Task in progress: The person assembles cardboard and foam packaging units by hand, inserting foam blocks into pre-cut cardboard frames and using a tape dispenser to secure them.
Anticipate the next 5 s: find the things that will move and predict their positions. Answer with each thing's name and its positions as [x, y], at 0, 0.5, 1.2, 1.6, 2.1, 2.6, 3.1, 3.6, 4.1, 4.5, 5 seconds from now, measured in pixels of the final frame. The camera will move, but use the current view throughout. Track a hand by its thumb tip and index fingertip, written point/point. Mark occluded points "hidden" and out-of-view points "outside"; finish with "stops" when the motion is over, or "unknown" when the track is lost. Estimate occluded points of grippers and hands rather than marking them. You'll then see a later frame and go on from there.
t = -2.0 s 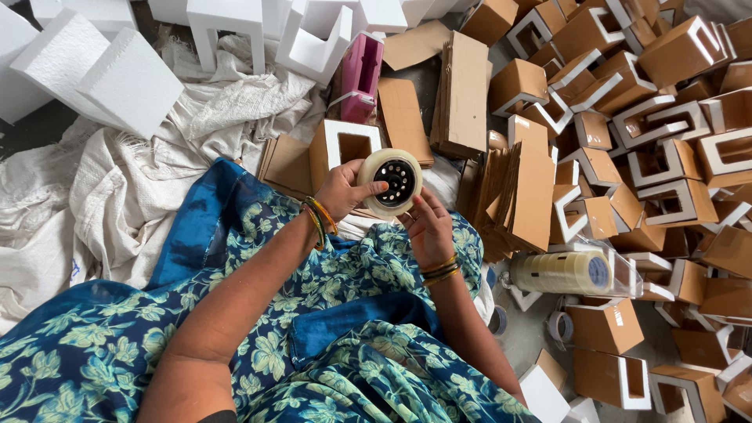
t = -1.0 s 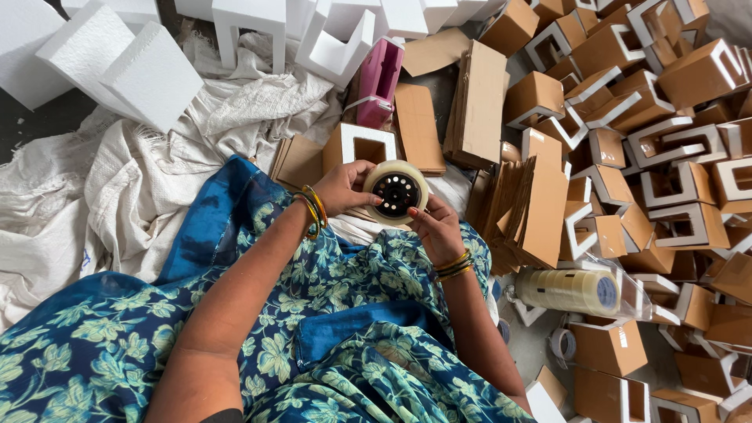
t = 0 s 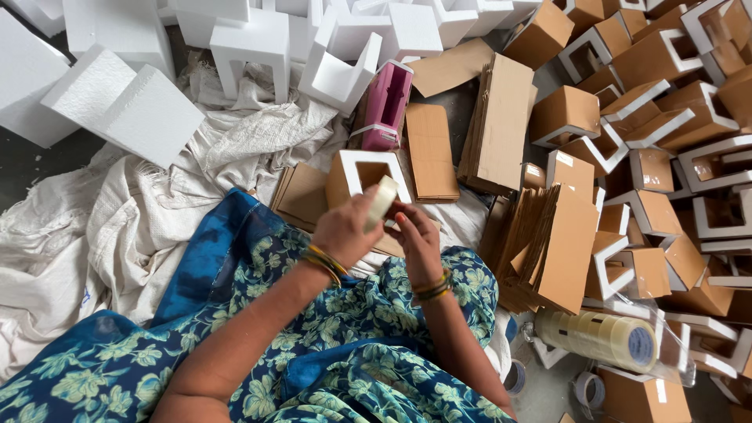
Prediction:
clear tape roll with black hub: [380, 203] [400, 192] [403, 94] [395, 87] [398, 87] [402, 85] [405, 92] [394, 95] stops
left hand: [380, 221]/[374, 186] [396, 218]/[389, 184] [339, 163]/[326, 135] [339, 164]/[328, 135] [343, 166]/[334, 139] [346, 167]/[337, 140] [353, 174]/[345, 146] [348, 172]/[341, 145] [349, 171]/[341, 147] [353, 173]/[345, 146] [354, 175]/[347, 148]
right hand: [402, 218]/[396, 206] [433, 196]/[433, 186] [429, 88]/[427, 90] [415, 82]/[416, 85] [414, 87]/[416, 89] [406, 100]/[420, 73] [415, 96]/[428, 94] [429, 88]/[434, 94] [420, 97]/[430, 99] [407, 118]/[418, 122] [411, 136]/[414, 137]

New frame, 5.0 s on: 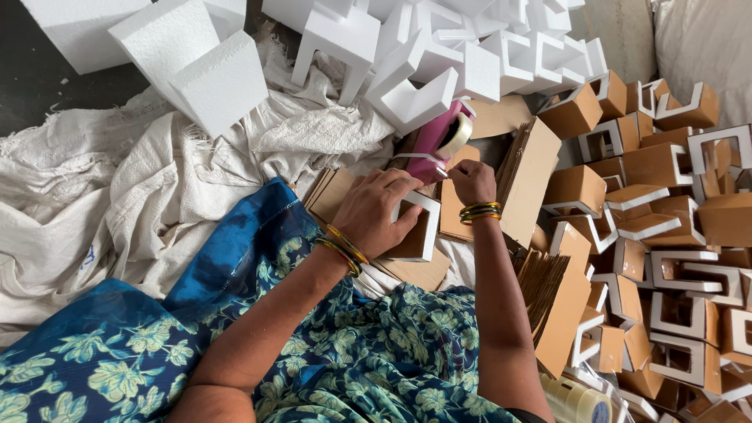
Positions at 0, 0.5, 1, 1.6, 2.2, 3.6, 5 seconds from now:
left hand: [416, 210]/[417, 182] [416, 208]/[417, 181] [416, 209]/[416, 182] [411, 215]/[408, 202] [423, 178]/[415, 180] [413, 183]/[393, 191] [492, 382]/[513, 382]
right hand: [451, 172]/[453, 173] [462, 166]/[465, 173] [458, 174]/[463, 182] [419, 242]/[419, 239] [379, 275]/[387, 282] [434, 188]/[417, 192] [488, 299]/[485, 284]

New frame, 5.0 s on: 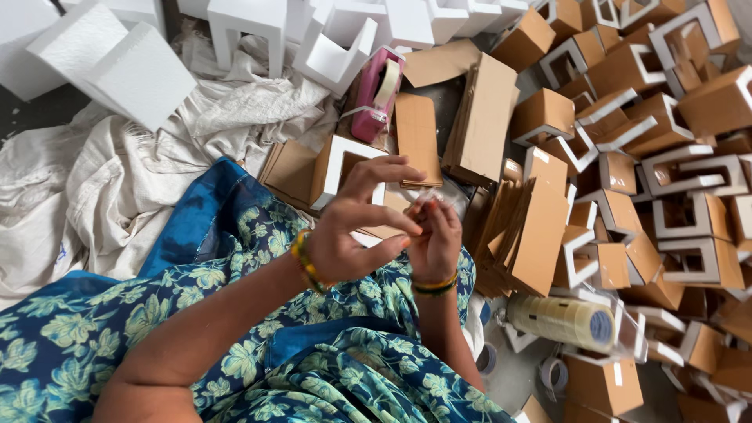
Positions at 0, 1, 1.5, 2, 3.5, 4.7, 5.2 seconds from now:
left hand: [406, 242]/[419, 233] [407, 340]/[451, 254] [445, 394]/[483, 328] [418, 325]/[450, 235] [365, 108]/[353, 117] [347, 170]/[343, 175] [348, 172]/[333, 176]
right hand: [436, 205]/[430, 192] [456, 347]/[410, 251] [482, 330]/[465, 244] [438, 264]/[352, 227] [367, 163]/[376, 146] stops

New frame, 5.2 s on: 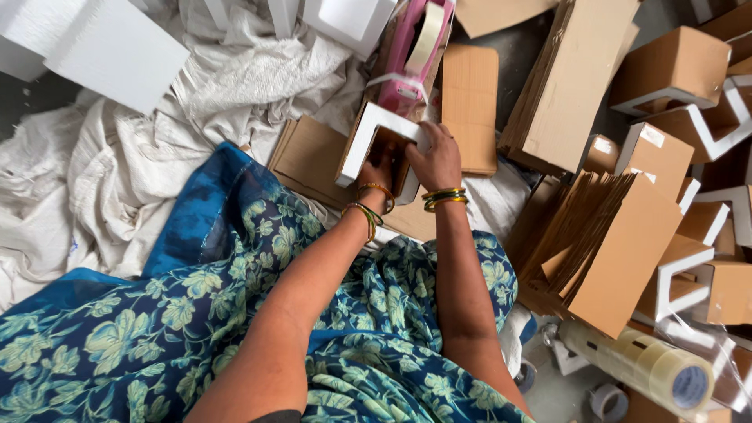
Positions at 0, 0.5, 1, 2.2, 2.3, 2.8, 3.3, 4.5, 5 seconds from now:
cardboard-covered U-shaped foam unit: [381, 150] [383, 159] [386, 165] [383, 217] [384, 219] [385, 197] [462, 234] hidden hidden
left hand: [391, 146]/[377, 148] [403, 190]/[399, 187] [414, 110]/[395, 118] [391, 220]/[380, 164] [395, 210]/[378, 168] outside outside outside [422, 363]/[438, 332]
right hand: [412, 145]/[422, 124] [417, 154]/[427, 131] [414, 158]/[422, 132] [400, 252]/[404, 235] [401, 254]/[404, 239] [428, 225]/[442, 207] [501, 253]/[506, 245] [490, 257]/[496, 252] [485, 257]/[490, 251]

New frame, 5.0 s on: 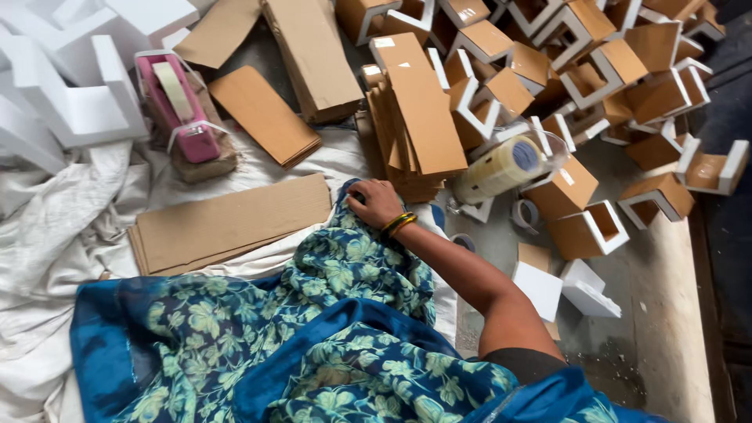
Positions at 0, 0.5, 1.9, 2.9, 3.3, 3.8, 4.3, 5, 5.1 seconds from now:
white U-shaped foam block: hidden hidden [236, 224] [222, 214] [219, 210] [204, 208] [195, 213] stops
short orange-brown cardboard strip: [264, 114] [264, 114] [264, 114] [264, 114] [264, 114] [257, 101] [250, 87] [226, 203] [229, 203]
left hand: [344, 302]/[342, 273] [310, 271]/[294, 236] [195, 216]/[192, 210] [230, 231]/[190, 208] [211, 231]/[175, 209] [198, 229]/[169, 208] [191, 232]/[163, 212] [209, 231]/[176, 215] [214, 235]/[181, 213]
right hand: [348, 200]/[350, 194] [347, 202]/[348, 199] [275, 207]/[290, 165] [257, 221]/[259, 174] [304, 142]/[304, 135] [250, 131]/[281, 82] [257, 115]/[287, 69] [232, 242]/[208, 219] [229, 243]/[214, 219]

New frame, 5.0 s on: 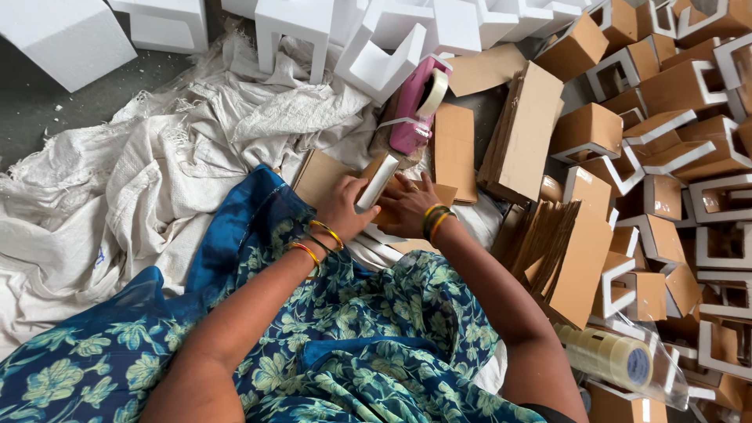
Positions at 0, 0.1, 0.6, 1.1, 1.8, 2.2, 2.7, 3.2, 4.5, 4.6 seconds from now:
short orange-brown cardboard strip: [411, 202] [407, 202] [390, 201] [394, 204] [393, 203] [386, 210] [394, 186] [409, 182] stops
long tan cardboard strip: [370, 206] [370, 206] [370, 206] [370, 206] [377, 247] [370, 249] [359, 237] stops
left hand: [376, 209]/[365, 180] [372, 213]/[366, 181] [363, 208]/[359, 175] [366, 203]/[360, 175] [364, 181]/[375, 157] [356, 195]/[370, 170] [384, 177]/[384, 155] [409, 106]/[391, 113] [401, 152]/[391, 133] [409, 132]/[399, 137]
right hand: [380, 228]/[373, 197] [374, 226]/[372, 198] [396, 215]/[404, 218] [433, 180]/[424, 173] [410, 246]/[405, 234] [403, 202]/[408, 167] [405, 185]/[409, 167] [401, 183]/[404, 167] [408, 187]/[410, 170] [406, 188]/[409, 169]

